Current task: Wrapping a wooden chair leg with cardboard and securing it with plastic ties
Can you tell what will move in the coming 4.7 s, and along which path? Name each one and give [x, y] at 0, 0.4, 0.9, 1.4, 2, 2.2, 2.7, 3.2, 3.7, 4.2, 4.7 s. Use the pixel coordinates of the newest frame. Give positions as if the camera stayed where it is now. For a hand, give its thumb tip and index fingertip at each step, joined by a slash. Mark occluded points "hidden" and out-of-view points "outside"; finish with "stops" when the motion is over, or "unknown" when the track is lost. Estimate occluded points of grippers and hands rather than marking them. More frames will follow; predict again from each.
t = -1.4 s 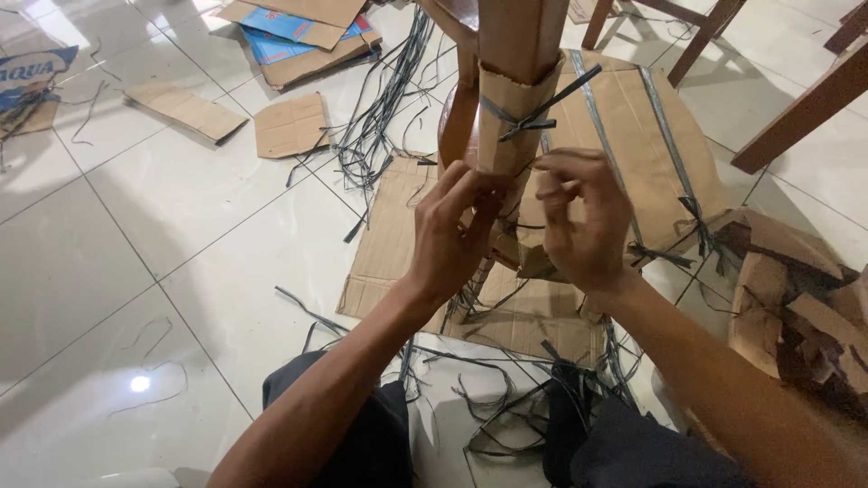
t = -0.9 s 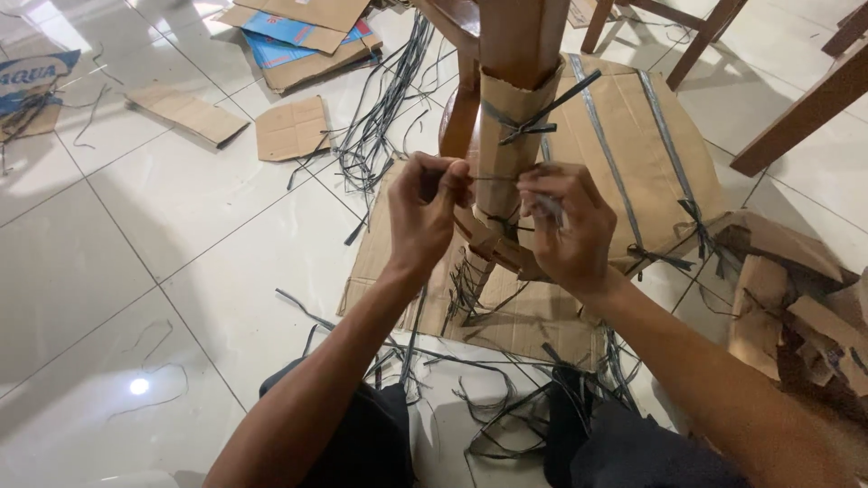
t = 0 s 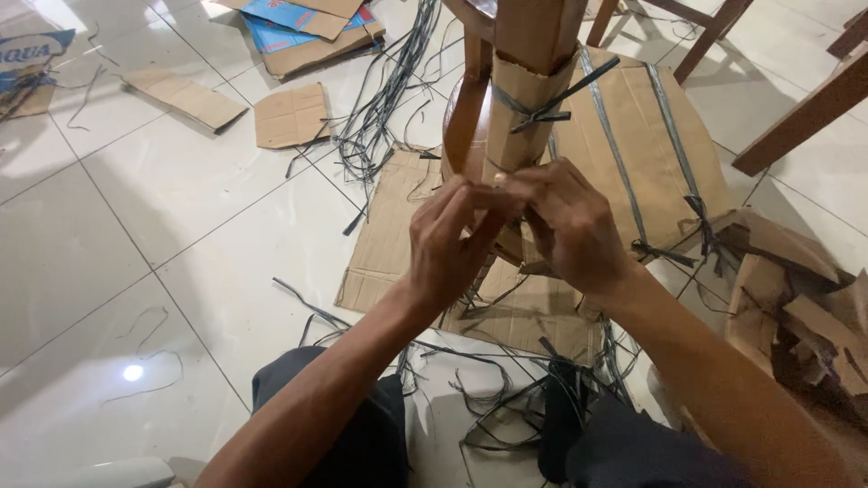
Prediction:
black plastic tie: [505, 184] [516, 184] [505, 171] [516, 173] [513, 172] [510, 172] [514, 171] [513, 170] [506, 173] [506, 167] [520, 168]
left hand: [513, 204]/[513, 199] [507, 194]/[507, 164] [492, 181]/[492, 178] [495, 181]/[505, 182] [506, 183]/[508, 176] [505, 182]/[506, 175] [504, 180]/[509, 170] [519, 195]/[505, 181] [513, 187]/[502, 186] [516, 187]/[503, 186] [491, 181]/[489, 180]
right hand: [510, 196]/[499, 182] [517, 177]/[513, 182] [525, 173]/[516, 169] [529, 160]/[529, 163] [523, 166]/[525, 160] [516, 170]/[515, 162] [522, 178]/[522, 174] [529, 172]/[527, 183] [518, 178]/[518, 182] [504, 178]/[517, 166] [569, 130]/[569, 137]

